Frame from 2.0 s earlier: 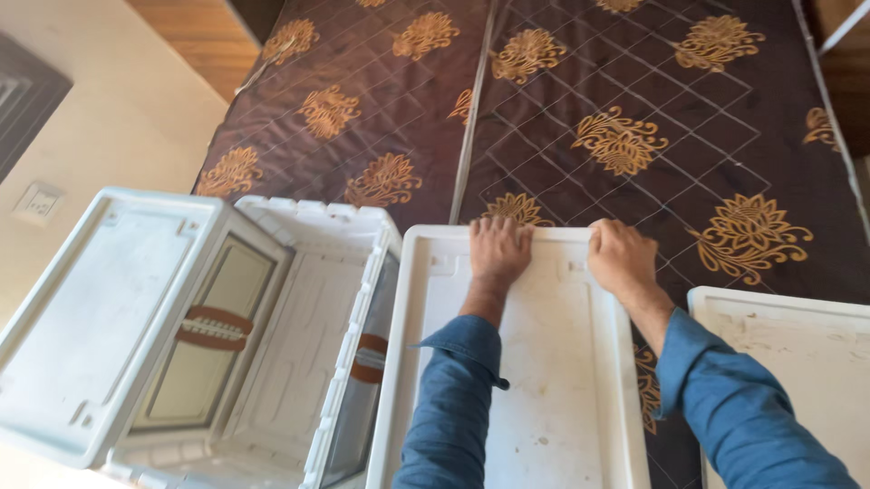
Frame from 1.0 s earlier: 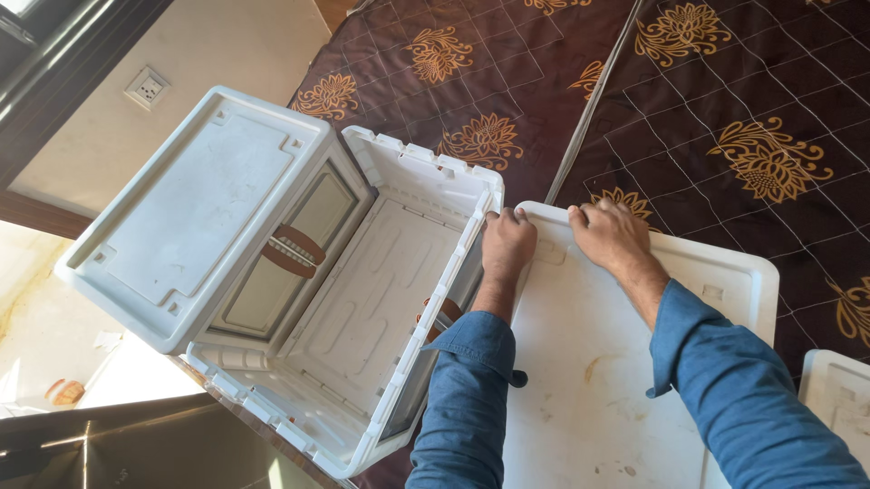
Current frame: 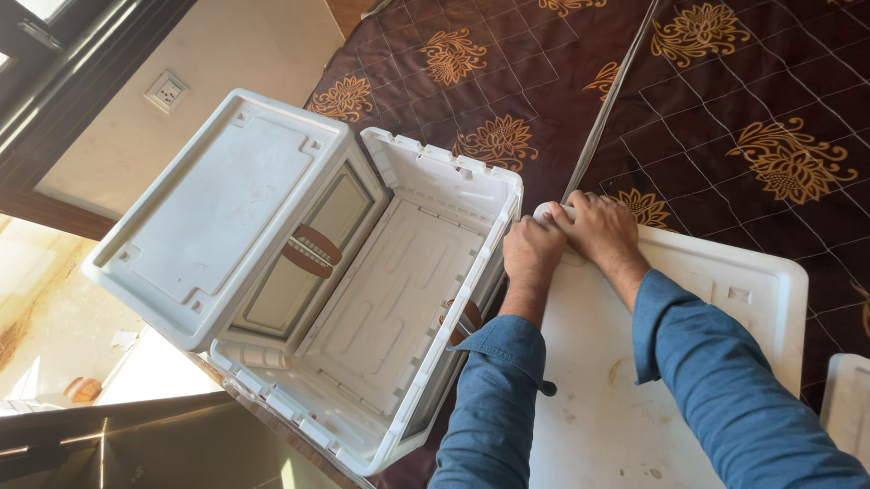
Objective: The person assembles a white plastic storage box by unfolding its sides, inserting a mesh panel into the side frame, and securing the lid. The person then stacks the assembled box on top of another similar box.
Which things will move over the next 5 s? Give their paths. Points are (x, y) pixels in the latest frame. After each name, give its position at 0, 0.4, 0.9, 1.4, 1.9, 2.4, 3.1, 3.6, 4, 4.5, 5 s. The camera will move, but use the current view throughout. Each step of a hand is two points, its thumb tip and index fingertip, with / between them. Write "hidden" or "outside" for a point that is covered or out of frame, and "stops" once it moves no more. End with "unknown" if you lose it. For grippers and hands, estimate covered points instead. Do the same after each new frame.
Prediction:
white plastic storage box with lid: (636, 378) (632, 369) (618, 373) (588, 364) (590, 359) (580, 353) (572, 346) (593, 335) (649, 309) (726, 218) (761, 186)
left hand: (546, 212)/(539, 232) (537, 252)/(523, 257) (519, 343)/(497, 303) (498, 402)/(460, 369) outside outside outside/(495, 479) outside/(510, 458) (630, 443)/(545, 404) (711, 329)/(617, 319) (749, 290)/(651, 285)
right hand: (550, 206)/(575, 209) (572, 237)/(592, 199) (587, 334)/(598, 305) (694, 454)/(720, 430) (686, 464)/(684, 471) (683, 459)/(688, 461) (672, 474)/(680, 449) (692, 462)/(687, 440) (737, 430)/(737, 413) (752, 375)/(782, 349) (783, 337)/(814, 311)

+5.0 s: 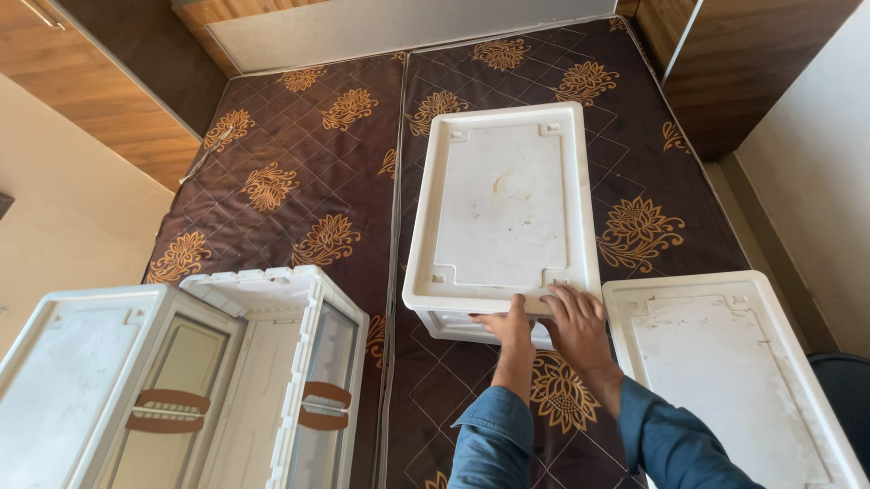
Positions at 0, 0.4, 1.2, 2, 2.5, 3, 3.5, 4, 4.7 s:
white plastic storage box with lid: (503, 217) (505, 185) (490, 180) stops
white plastic box lid: (727, 387) (727, 387) (727, 387) (727, 387) (693, 404) (700, 411) (718, 427) (714, 382) (635, 331)
left hand: (521, 294)/(473, 316) (521, 263)/(475, 285) (543, 305)/(531, 302) outside/(681, 469) outside outside outside outside/(754, 472) (715, 467)/(666, 431)
right hand: (542, 321)/(545, 297) (541, 287)/(544, 262) (577, 313)/(579, 293) outside outside outside outside (815, 486)/(849, 480) outside/(695, 465)

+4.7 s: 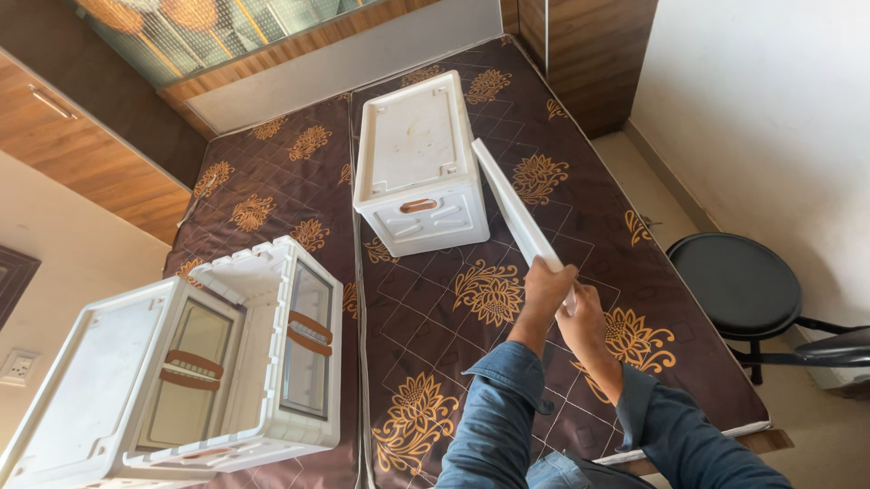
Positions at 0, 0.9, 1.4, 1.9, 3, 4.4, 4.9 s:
white plastic box lid: (519, 211) (573, 246) (632, 292) (633, 289) (643, 279) stops
lidless white folding storage box: (252, 353) (252, 353) (252, 353) (252, 353) (252, 353) (312, 336) (332, 336)
left hand: (572, 267)/(550, 266) (574, 310)/(563, 292) (607, 378)/(585, 354) (598, 388)/(571, 358) (496, 351)/(474, 339) (301, 426)/(272, 452) (337, 416)/(302, 447)
right hand: (558, 301)/(566, 276) (609, 311)/(604, 317) (655, 360)/(661, 362) (643, 370)/(649, 378) (530, 334)/(529, 335) (299, 420)/(316, 383) (329, 416)/(353, 378)

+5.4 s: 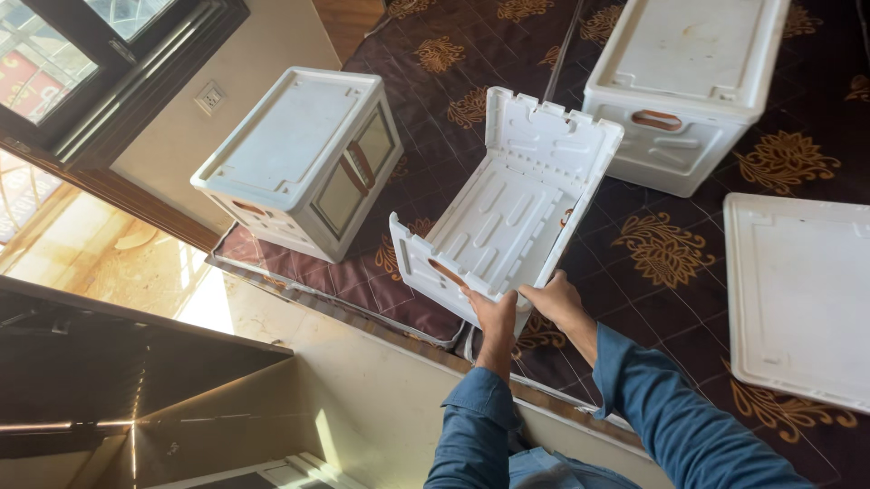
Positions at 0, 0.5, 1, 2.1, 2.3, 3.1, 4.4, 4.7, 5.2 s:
lidless white folding storage box: (506, 217) (549, 229) (578, 238) (606, 232) (606, 228) (591, 224) (582, 218) (583, 220) (592, 225)
left hand: (513, 293)/(463, 288) (550, 328)/(497, 304) (543, 332)/(502, 297) (507, 252)/(501, 218) (506, 247)/(499, 211) (595, 274)/(595, 242) (603, 257)/(593, 247) stops
right hand: (520, 290)/(554, 281) (562, 325)/(599, 316) (589, 306)/(605, 290) (535, 244)/(544, 256) (534, 244)/(543, 252) (616, 272)/(615, 241) (633, 252)/(630, 241) (633, 253)/(632, 240) (645, 256)/(655, 239)

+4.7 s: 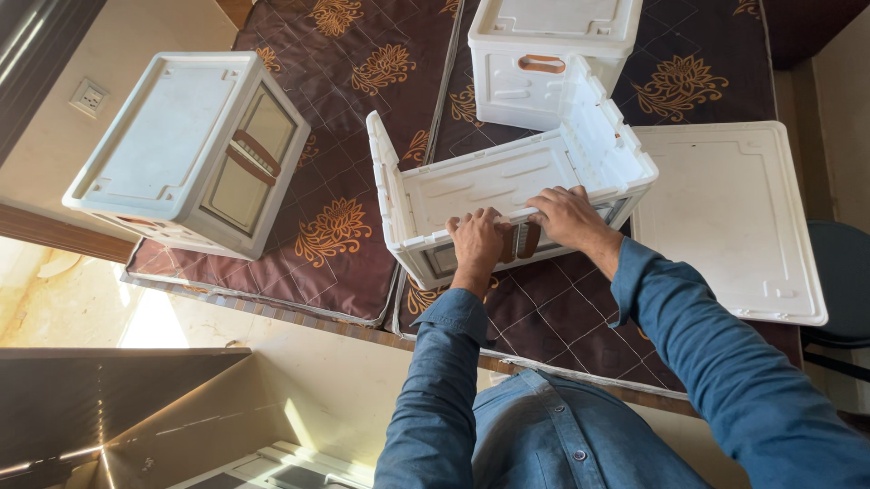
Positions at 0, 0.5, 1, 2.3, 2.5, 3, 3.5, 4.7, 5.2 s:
lidless white folding storage box: (506, 187) (515, 190) (512, 193) (498, 221) (496, 224) (501, 215) (501, 202) (498, 215) (497, 202)
left hand: (501, 226)/(496, 217) (506, 226)/(497, 218) (501, 217)/(497, 209) (474, 217)/(465, 193) (474, 219)/(466, 197) (491, 212)/(479, 192) (517, 214)/(500, 190) (513, 236)/(495, 225) (495, 246)/(481, 239)
right hand: (531, 220)/(529, 207) (545, 221)/(554, 202) (567, 214)/(568, 189) (527, 208)/(524, 184) (525, 209)/(523, 186) (532, 204)/(539, 176) (559, 198)/(572, 169) (564, 242)/(563, 209) (538, 252)/(528, 238)

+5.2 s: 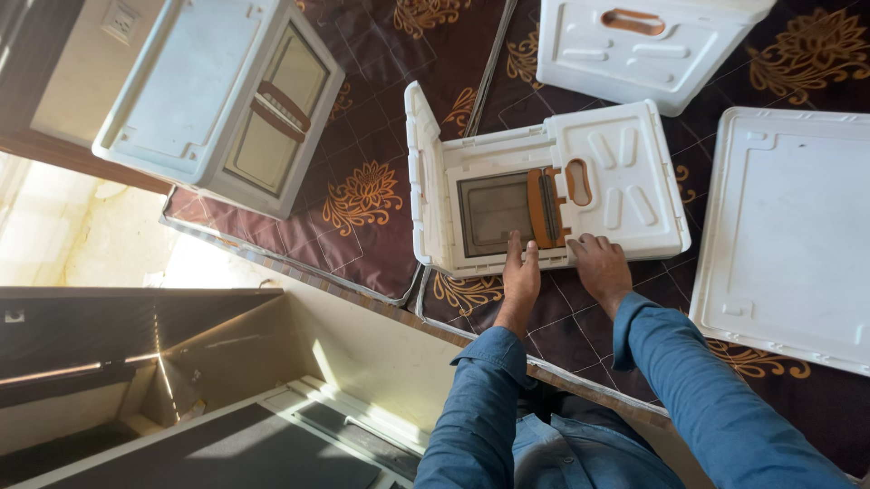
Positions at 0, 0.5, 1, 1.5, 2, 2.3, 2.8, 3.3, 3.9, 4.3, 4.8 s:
lidless white folding storage box: (541, 193) (542, 187) (544, 223) (549, 228) (543, 206) (552, 193) (558, 190) (558, 192) (570, 200) (583, 204) (575, 203)
left hand: (532, 245)/(517, 232) (501, 221)/(488, 213) (399, 242)/(393, 218) (385, 262)/(385, 245) (464, 242)/(462, 231) (503, 247)/(494, 236) (532, 265)/(529, 262) (518, 255)/(518, 268) (510, 249)/(508, 255) (519, 249)/(519, 259) (532, 261)/(538, 267)
right hand: (580, 256)/(571, 239) (570, 255)/(567, 230) (454, 248)/(456, 217) (439, 280)/(444, 270) (522, 262)/(530, 236) (540, 274)/(547, 242) (585, 256)/(590, 268) (622, 238)/(615, 256) (617, 264)/(606, 275) (628, 269)/(621, 281) (620, 269)/(603, 281)

